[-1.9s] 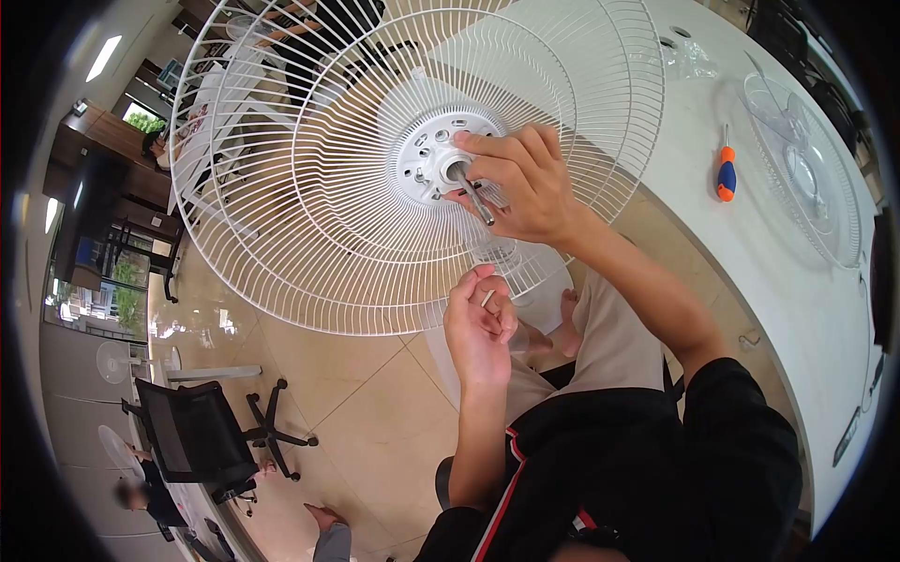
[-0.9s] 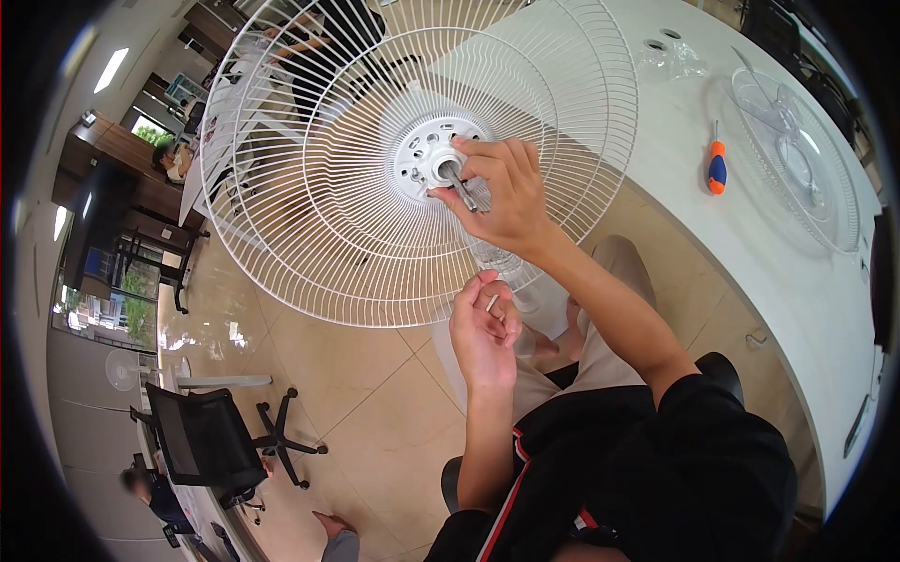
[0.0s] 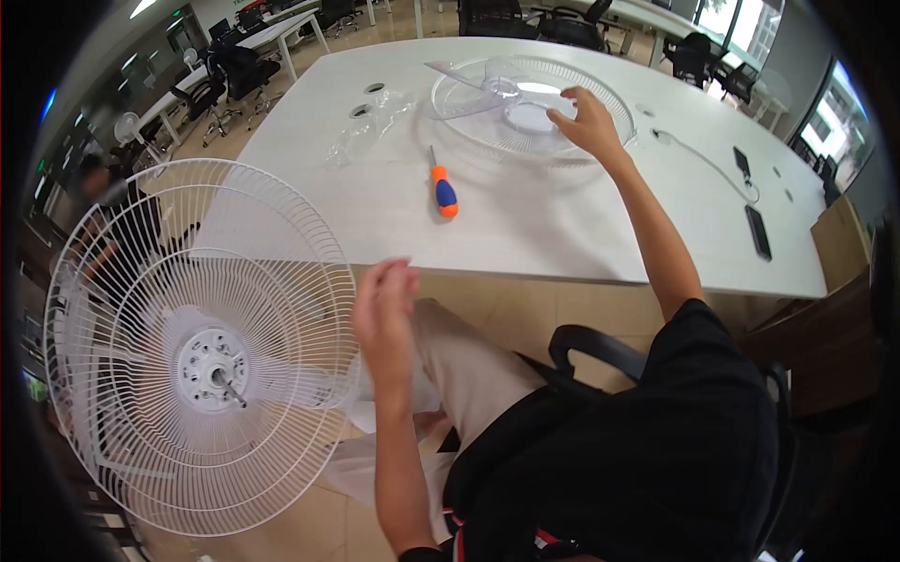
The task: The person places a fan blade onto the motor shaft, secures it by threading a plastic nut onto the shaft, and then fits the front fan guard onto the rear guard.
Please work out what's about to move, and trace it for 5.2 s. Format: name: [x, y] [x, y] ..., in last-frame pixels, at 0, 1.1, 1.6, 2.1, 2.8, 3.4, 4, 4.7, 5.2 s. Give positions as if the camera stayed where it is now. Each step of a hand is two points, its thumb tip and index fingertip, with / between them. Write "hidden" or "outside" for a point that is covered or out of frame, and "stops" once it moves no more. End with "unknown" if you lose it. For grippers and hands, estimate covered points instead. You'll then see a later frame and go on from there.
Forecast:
clear plastic fan blade: [502, 93] [502, 62] [411, 20] [233, 439] [238, 415] [247, 402] [242, 398] [236, 386] [237, 383]
left hand: [395, 270]/[402, 263] [548, 229]/[517, 198] [508, 277]/[504, 268] [332, 492]/[330, 481] [328, 458]/[310, 441] [271, 445]/[287, 404] [267, 443]/[288, 409] [252, 430]/[279, 404] [265, 429]/[267, 418]
right hand: [551, 113]/[565, 96] [512, 84]/[502, 39] [414, 55]/outside [288, 433]/[198, 435] [294, 421]/[202, 406] [279, 421]/[206, 393] [276, 414]/[215, 368] [269, 404]/[217, 357] [271, 407]/[226, 350]

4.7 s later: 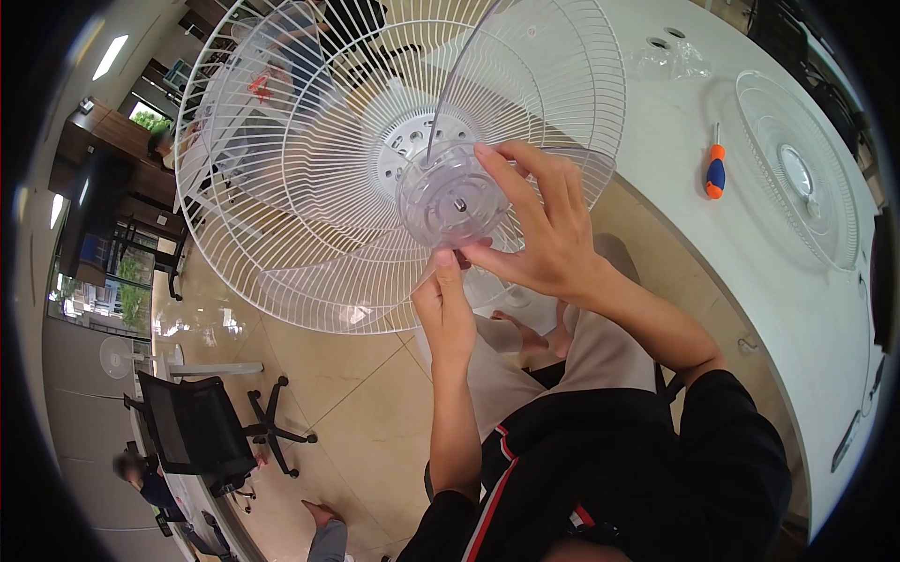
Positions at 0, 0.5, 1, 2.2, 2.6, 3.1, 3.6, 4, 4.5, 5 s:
clear plastic fan blade: [454, 197] [456, 195] [450, 215] stops
white plastic blade cap nut: hidden hidden hidden hidden hidden hidden [851, 257] [830, 224] [810, 200] [599, 266]
left hand: [436, 251]/[474, 242] [445, 257]/[448, 247] [398, 334]/[340, 329] [359, 302]/[374, 271] [365, 290]/[376, 260] [361, 301]/[380, 269] [434, 315]/[451, 297] [690, 283]/[698, 286] [697, 270]/[708, 274] [550, 279]/[580, 260]
right hand: [477, 238]/[483, 154] [479, 242]/[497, 154] [578, 255]/[583, 222] [608, 180]/[576, 171] [611, 190]/[571, 180] [608, 191]/[566, 182] [716, 198]/[712, 177] [823, 166]/[826, 155] [809, 209]/[808, 187] [614, 285]/[604, 224]

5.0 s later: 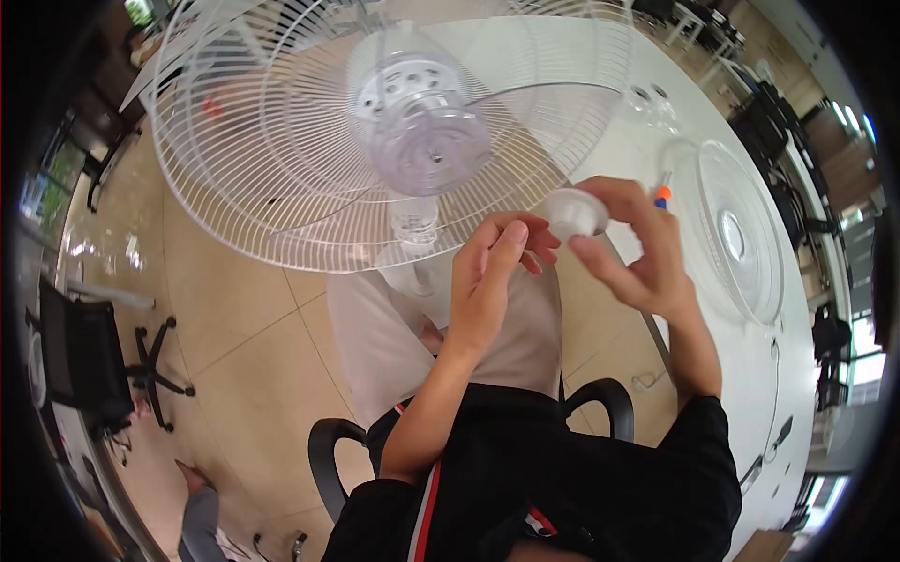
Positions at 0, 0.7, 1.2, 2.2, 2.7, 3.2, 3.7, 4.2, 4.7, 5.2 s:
clear plastic fan blade: [430, 145] [430, 145] [430, 145] [430, 145] [430, 145] [435, 137] [440, 133] [443, 129] [430, 129] [434, 126]
white plastic blade cap nut: [575, 215] [456, 176] [447, 159] [435, 156] [434, 153] [470, 213] [488, 258] [504, 302] [478, 297] [487, 305]
left hand: [514, 226]/[540, 222] [425, 224]/[430, 194] [412, 221]/[411, 199] [431, 222]/[440, 194] [398, 223]/[408, 200] [419, 199]/[382, 131] [422, 158]/[393, 105] [446, 173]/[422, 115] [417, 185]/[384, 130] [426, 169]/[379, 133]
right hand: [576, 245]/[582, 186] [475, 204]/[480, 148] [460, 192]/[451, 147] [443, 186]/[463, 141] [456, 190]/[446, 153] [458, 205]/[483, 177] [442, 212]/[494, 173] [448, 222]/[479, 179] [439, 206]/[486, 200] [486, 170]/[467, 232]

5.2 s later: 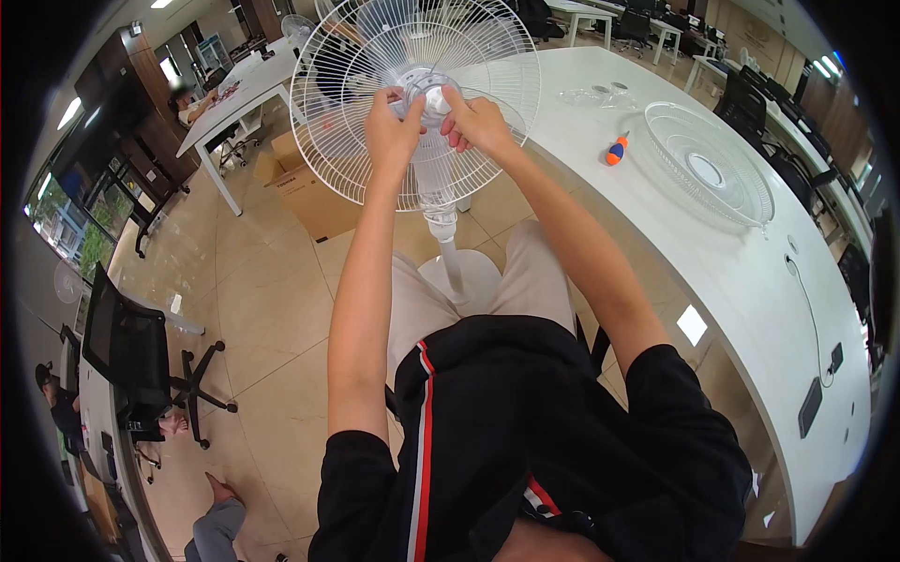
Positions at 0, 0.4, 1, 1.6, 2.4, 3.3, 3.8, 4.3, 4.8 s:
right hand: [446, 90]/[450, 135] [433, 119]/[451, 99] [431, 112]/[454, 96] [436, 113]/[459, 105] [436, 93]/[451, 118] [443, 114]/[448, 94] [443, 113]/[455, 96] [434, 109]/[457, 107] [438, 114]/[449, 92]

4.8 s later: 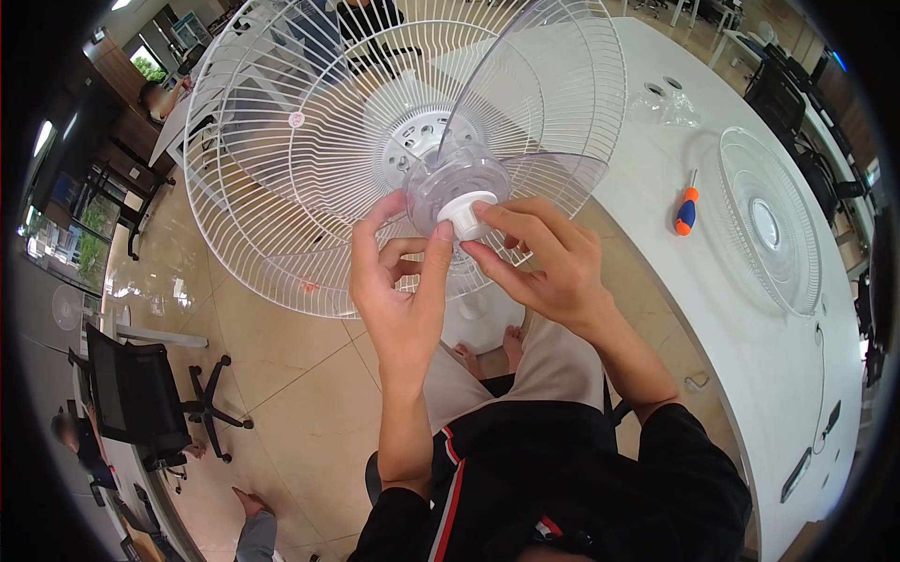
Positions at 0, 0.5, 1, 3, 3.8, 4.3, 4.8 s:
left hand: [446, 232]/[404, 203] [426, 245]/[389, 215] unknown

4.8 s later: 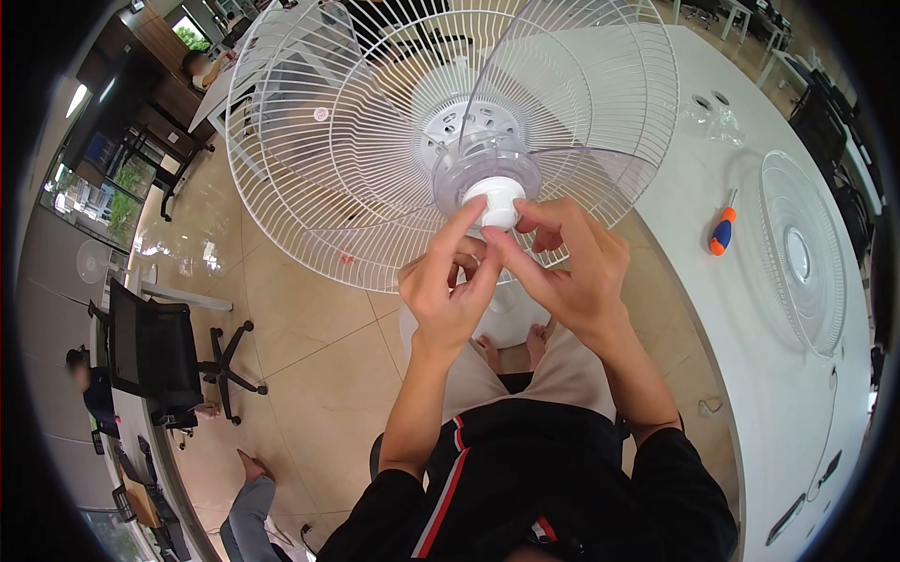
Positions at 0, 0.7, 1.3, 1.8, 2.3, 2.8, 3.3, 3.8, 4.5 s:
left hand: [487, 240]/[471, 199] [495, 240]/[468, 191] [483, 239]/[433, 193] [474, 244]/[440, 192] [480, 243]/[470, 191] [470, 227]/[472, 196] [480, 230]/[471, 197] [464, 227]/[469, 199] [463, 227]/[458, 198]
right hand: [497, 237]/[523, 213] [492, 231]/[530, 221] [492, 235]/[519, 203] [505, 235]/[492, 201] [510, 236]/[506, 207] [515, 234]/[517, 204] [514, 233]/[507, 203] [512, 237]/[513, 206] [506, 233]/[519, 205]

